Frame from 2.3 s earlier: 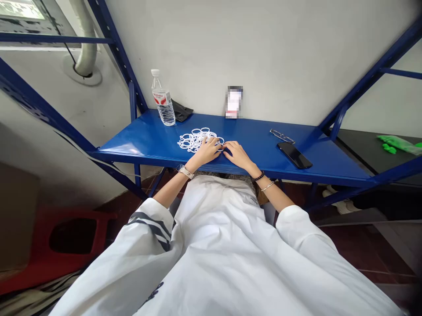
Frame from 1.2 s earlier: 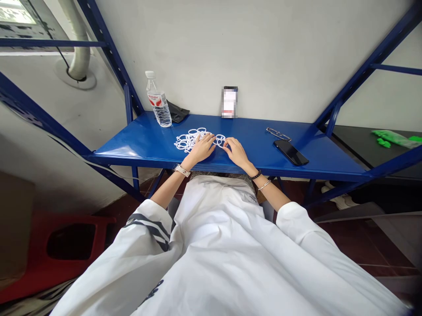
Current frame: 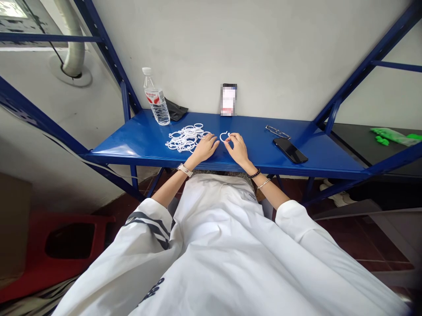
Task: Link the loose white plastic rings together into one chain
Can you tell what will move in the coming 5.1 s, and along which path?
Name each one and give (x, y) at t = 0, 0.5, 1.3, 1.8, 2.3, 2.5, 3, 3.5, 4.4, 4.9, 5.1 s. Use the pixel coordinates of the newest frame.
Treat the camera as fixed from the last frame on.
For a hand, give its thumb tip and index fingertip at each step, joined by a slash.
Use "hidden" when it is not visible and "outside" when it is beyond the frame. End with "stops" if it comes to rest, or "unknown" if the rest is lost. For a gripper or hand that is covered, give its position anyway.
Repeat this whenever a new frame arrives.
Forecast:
white plastic ring chain: (224, 137) (222, 139) (225, 142) (224, 142) (224, 143) (223, 143) (224, 142) (234, 136) (240, 137) stops
white plastic ring: (207, 134) (207, 135) (207, 135) (207, 135) (207, 135) (207, 135) (207, 135) (207, 135) (207, 135) (222, 145) (222, 148)
left hand: (218, 142)/(219, 140) (222, 141)/(222, 147) (227, 146)/(224, 149) (222, 143)/(220, 149) (222, 145)/(219, 150) (222, 145)/(221, 150) (222, 144)/(221, 150) (219, 143)/(221, 140) (219, 148)/(219, 140) (222, 151)/(225, 149) (225, 151)/(221, 152)
right hand: (225, 141)/(224, 142) (227, 139)/(227, 140) (228, 137)/(228, 139) (227, 137)/(225, 139) (226, 140)/(226, 141) (226, 141)/(226, 141) (226, 140)/(226, 141) (235, 136)/(237, 134) (233, 141)/(230, 140) stops

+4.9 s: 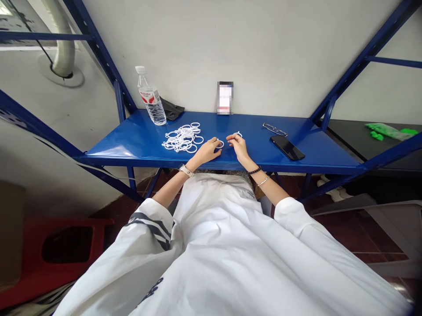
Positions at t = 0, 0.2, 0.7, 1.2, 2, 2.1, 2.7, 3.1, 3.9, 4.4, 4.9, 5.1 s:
white plastic ring: (220, 144) (219, 146) (222, 143) (220, 140) (220, 140) (220, 140) (221, 142) (222, 143) (232, 137) hidden hidden hidden
white plastic ring: hidden hidden hidden hidden hidden hidden hidden hidden (196, 140) (221, 146) (220, 143) (218, 144)
left hand: (220, 150)/(222, 147) (222, 150)/(218, 151) (224, 146)/(219, 146) (223, 144)/(220, 144) (222, 141)/(219, 144) (223, 142)/(219, 145) (224, 145)/(219, 149) (224, 144)/(219, 147) (210, 144)/(211, 143) (218, 149)/(224, 146) (219, 144)/(220, 140) (222, 144)/(222, 139)
right hand: (230, 140)/(227, 139) (228, 140)/(226, 139) (222, 137)/(220, 140) (223, 137)/(223, 136) (222, 138)/(221, 137) (222, 138)/(221, 137) (222, 138)/(222, 140) (223, 138)/(223, 140) (234, 137)/(237, 132) (226, 140)/(225, 138) stops

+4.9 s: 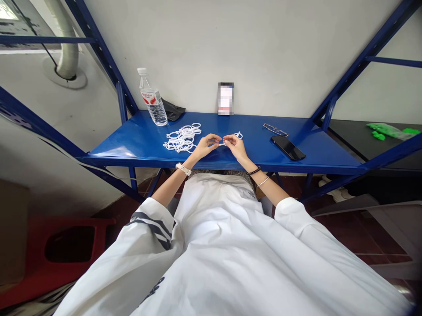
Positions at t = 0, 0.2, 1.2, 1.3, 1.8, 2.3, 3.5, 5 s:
left hand: (220, 144)/(221, 140) (223, 144)/(223, 139) (224, 143)/(223, 139) (223, 142)/(223, 142) (226, 146)/(224, 147) (222, 143)/(223, 144) (221, 139)/(223, 139) (191, 117)/(192, 123)
right hand: (223, 140)/(223, 139) (222, 140)/(223, 138) (223, 138)/(223, 139) (223, 138)/(223, 138) (222, 139)/(223, 140) (223, 138)/(223, 142) (227, 133)/(230, 139) (232, 139)/(231, 138)

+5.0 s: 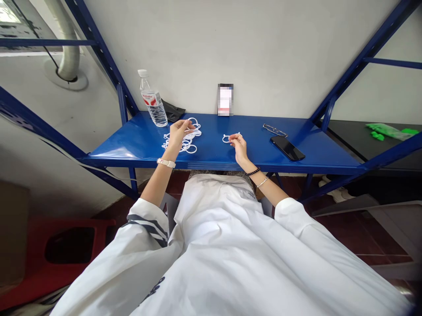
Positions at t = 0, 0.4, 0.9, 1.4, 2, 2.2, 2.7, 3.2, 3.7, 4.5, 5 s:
white plastic ring: (193, 123) (216, 135) (220, 141) (218, 142) (217, 144) (218, 143) (225, 139) hidden hidden hidden hidden
white plastic ring: hidden hidden hidden hidden hidden hidden hidden hidden (187, 125) (219, 141) (218, 142)
left hand: (190, 118)/(192, 124) (212, 132)/(214, 135) (221, 138)/(218, 141) (224, 140)/(219, 150) (225, 143)/(215, 155) (223, 141)/(216, 154) (222, 142)/(219, 137) (191, 135)/(192, 134) (186, 128)/(188, 122) (216, 145)/(225, 140) (220, 141)/(220, 146)
right hand: (231, 139)/(231, 138) (222, 137)/(222, 138) (221, 138)/(222, 137) (221, 136)/(222, 140) (222, 140)/(224, 143) (222, 138)/(223, 142) (230, 133)/(231, 135) (231, 139)/(233, 135) (230, 140)/(231, 136) (224, 135)/(224, 140) (220, 139)/(219, 140)

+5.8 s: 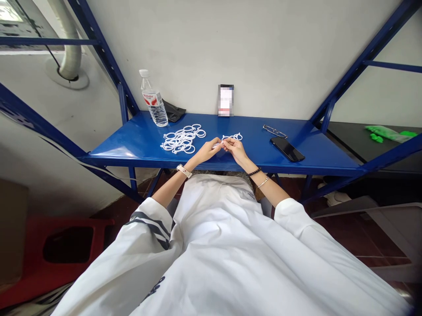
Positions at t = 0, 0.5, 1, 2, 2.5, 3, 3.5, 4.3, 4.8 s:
white plastic ring: (218, 145) (225, 140) (224, 140) hidden hidden hidden hidden hidden hidden
white plastic ring: hidden hidden (203, 138) (218, 141) (218, 143) (219, 144) (219, 143) hidden hidden
white plastic ring: hidden hidden hidden (201, 136) (201, 136) (201, 136) (201, 136) (217, 140) (219, 141)
left hand: (222, 144)/(221, 147) (216, 142)/(215, 136) (206, 143)/(208, 139) (223, 144)/(223, 143) (224, 143)/(222, 149) (223, 144)/(222, 151) (223, 144)/(222, 142) (220, 144)/(218, 147) (223, 141)/(221, 144)
right hand: (221, 141)/(222, 143) (230, 135)/(233, 135) (228, 141)/(230, 130) (224, 136)/(222, 141) (222, 139)/(223, 144) (223, 141)/(225, 145) (224, 136)/(226, 141) (226, 139)/(226, 139) (223, 136)/(223, 142)

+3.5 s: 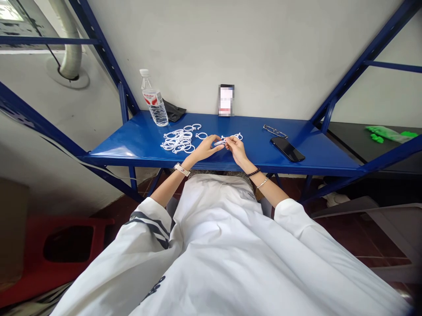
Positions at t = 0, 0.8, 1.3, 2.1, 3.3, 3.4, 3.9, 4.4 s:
white plastic ring: (202, 136) (217, 140) (219, 141) (218, 142) (217, 139) (217, 139) (218, 140) hidden
white plastic ring: (196, 126) (196, 126) (196, 126) (196, 126) (198, 125) (197, 127) (205, 138) (217, 140)
left hand: (223, 144)/(222, 142) (221, 144)/(218, 147) (224, 141)/(222, 144) (224, 142)/(220, 148) (196, 129)/(198, 127) (196, 130)/(198, 128) (204, 141)/(205, 143) (216, 143)/(215, 145)

